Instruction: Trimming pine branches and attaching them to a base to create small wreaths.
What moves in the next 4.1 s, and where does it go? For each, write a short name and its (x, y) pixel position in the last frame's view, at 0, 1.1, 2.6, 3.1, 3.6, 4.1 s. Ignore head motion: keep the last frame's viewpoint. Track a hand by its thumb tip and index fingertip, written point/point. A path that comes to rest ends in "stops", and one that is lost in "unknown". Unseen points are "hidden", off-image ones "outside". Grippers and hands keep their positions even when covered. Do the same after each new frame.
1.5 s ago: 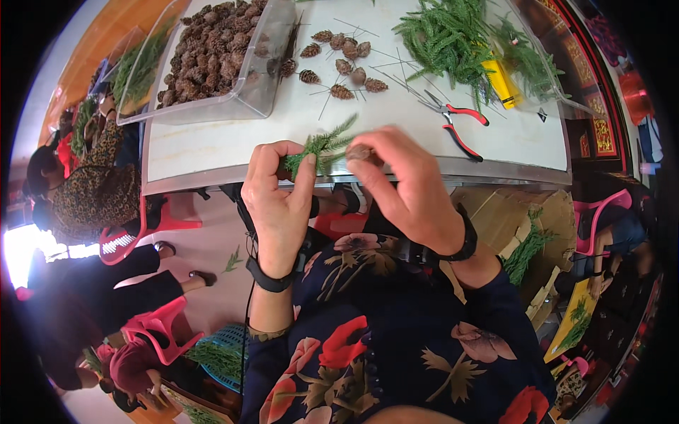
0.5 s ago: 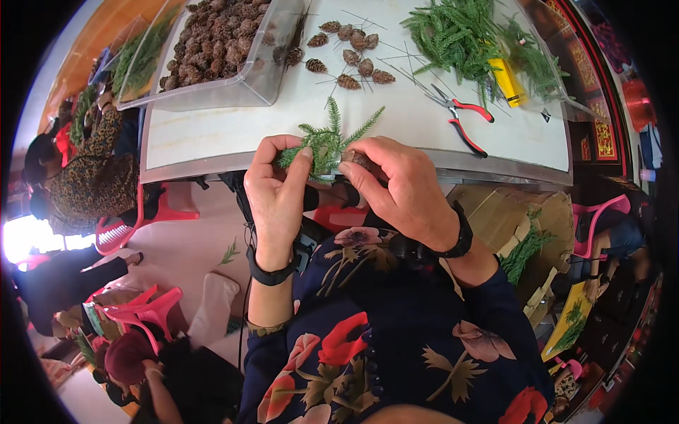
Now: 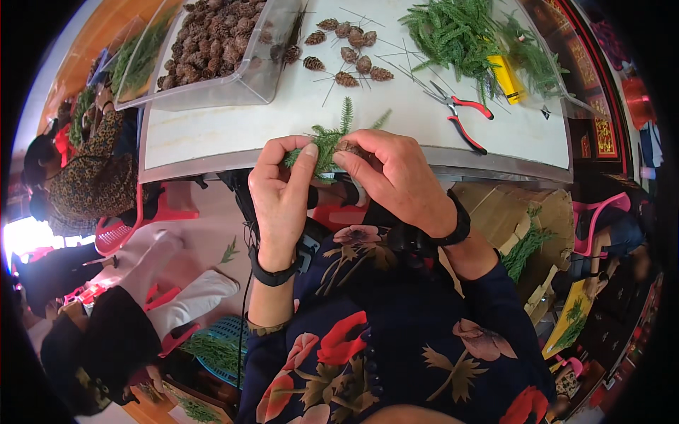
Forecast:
green pine sprig bunch: (326, 145) (323, 143) (340, 160) (325, 161) (323, 176) (344, 211)
wired brown pine cone: (353, 152) (367, 161) hidden hidden hidden hidden
left hand: (311, 148)/(309, 144) (304, 148)/(305, 138) (323, 158)/(326, 155) (311, 163)/(312, 161) (313, 172)/(309, 167) (330, 192)/(328, 186)
right hand: (343, 159)/(347, 152) (363, 171)/(363, 147) (335, 203)/(332, 180) (324, 195)/(318, 184) (329, 199)/(334, 189) (341, 188)/(348, 179)

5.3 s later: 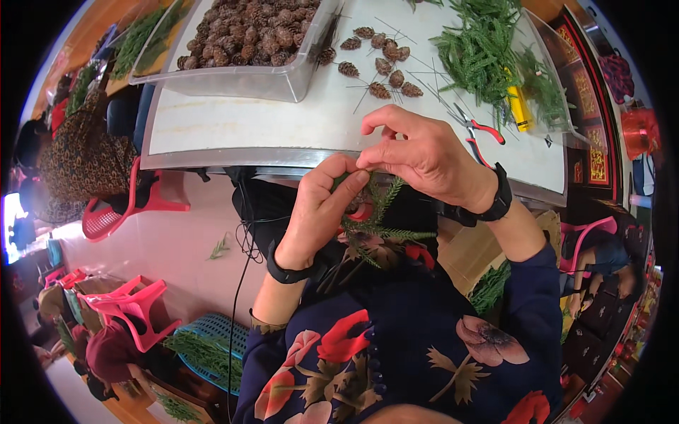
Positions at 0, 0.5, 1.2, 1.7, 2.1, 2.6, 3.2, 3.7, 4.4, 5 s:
green pine sprig bunch: (373, 215) (374, 218) (385, 216) (393, 215) (384, 224) (380, 212) (371, 236) (382, 210) (371, 172) (373, 174)
left hand: (365, 176)/(369, 176) (371, 176)/(376, 176) (405, 179)/(397, 173) (382, 182)/(385, 187) (379, 182)/(379, 183) (379, 185)/(379, 186) (371, 185)/(377, 186) (376, 194)/(372, 191) (249, 388)/(244, 364) (338, 289)/(359, 250)
right hand: (389, 162)/(371, 158) (387, 175)/(372, 172) (419, 172)/(418, 167) (408, 172)/(400, 161) (404, 172)/(390, 164) (397, 186)/(390, 177) (397, 190)/(386, 182) (392, 191)/(393, 186) (413, 179)/(414, 178) (414, 179)/(414, 177)

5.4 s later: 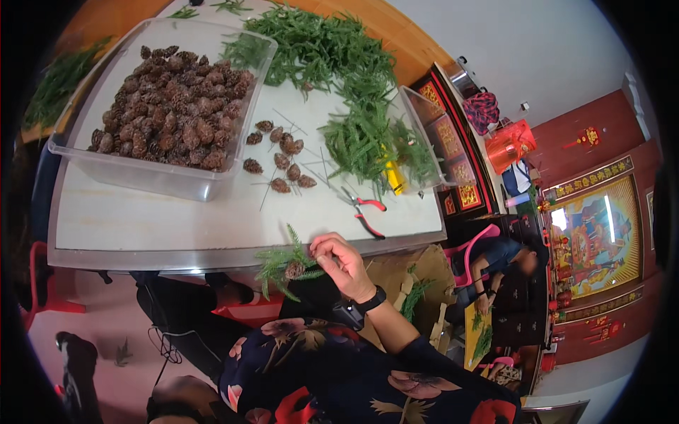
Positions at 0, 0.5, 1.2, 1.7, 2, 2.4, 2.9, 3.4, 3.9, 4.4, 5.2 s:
green pine sprig bunch: (284, 262) (286, 261) (338, 272) (323, 260) (289, 270) (290, 296) (314, 297) (326, 329) (300, 306) (309, 319) (299, 313)
wired brown pine cone: (294, 270) (295, 269) (287, 272) (280, 274) (275, 275) (275, 301) (300, 298) (304, 319) (295, 317) (286, 314) (281, 311)
red and black pliers: (355, 202) (355, 202) (355, 202) (355, 202) (354, 203) (361, 202) (344, 247) (328, 275) (319, 276) (319, 267) (314, 265)
left hand: (319, 378)/(329, 349) (218, 400)/(228, 371) (335, 264)/(332, 260) (316, 246)/(314, 243) (269, 246)/(270, 248) (270, 274)/(268, 276) (302, 272)/(302, 267) (309, 298)/(317, 292) (300, 290)/(299, 283) (294, 286)/(296, 283) (287, 280)/(288, 277)
right hand: (319, 258)/(319, 257) (321, 255)/(322, 255) (352, 249)/(353, 243) (362, 219)/(372, 195) (360, 221)/(366, 196) (367, 217)/(369, 201) (352, 256)/(349, 240) (336, 278)/(331, 268) (339, 287)/(328, 277) (335, 272)/(323, 259) (328, 281)/(317, 264)

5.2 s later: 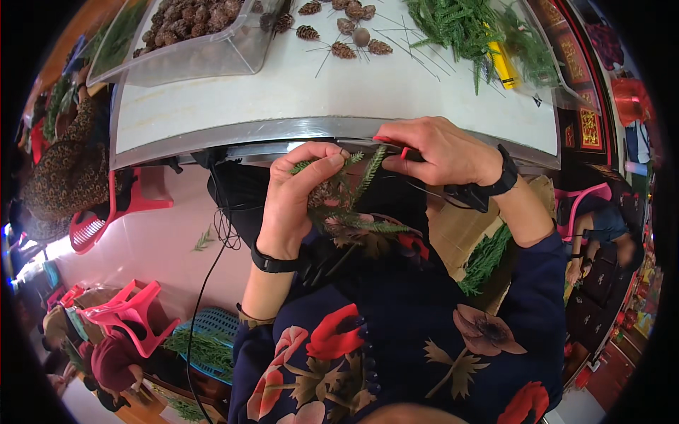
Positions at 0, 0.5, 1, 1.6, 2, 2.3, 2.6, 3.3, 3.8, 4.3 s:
green pine sprig bunch: (342, 201) (340, 218) (339, 188) (333, 164) (336, 166) (336, 165) (337, 167) (332, 163) (336, 159) (343, 161)
left hand: (333, 157)/(335, 154) (324, 165)/(334, 163) (334, 165)/(335, 161) (332, 151)/(326, 144) (334, 151)/(331, 144) (332, 149)/(330, 141) (338, 151)/(338, 142) (323, 143)/(324, 136) (331, 149)/(330, 142) (338, 152)/(335, 147)
right hand: (396, 170)/(384, 145) (392, 165)/(379, 142) (390, 159)/(388, 141) (396, 167)/(405, 155) (391, 176)/(404, 164) (389, 178)/(402, 164) (391, 173)/(402, 156) (396, 158)/(401, 131) (389, 179)/(385, 155) (392, 191)/(384, 174)

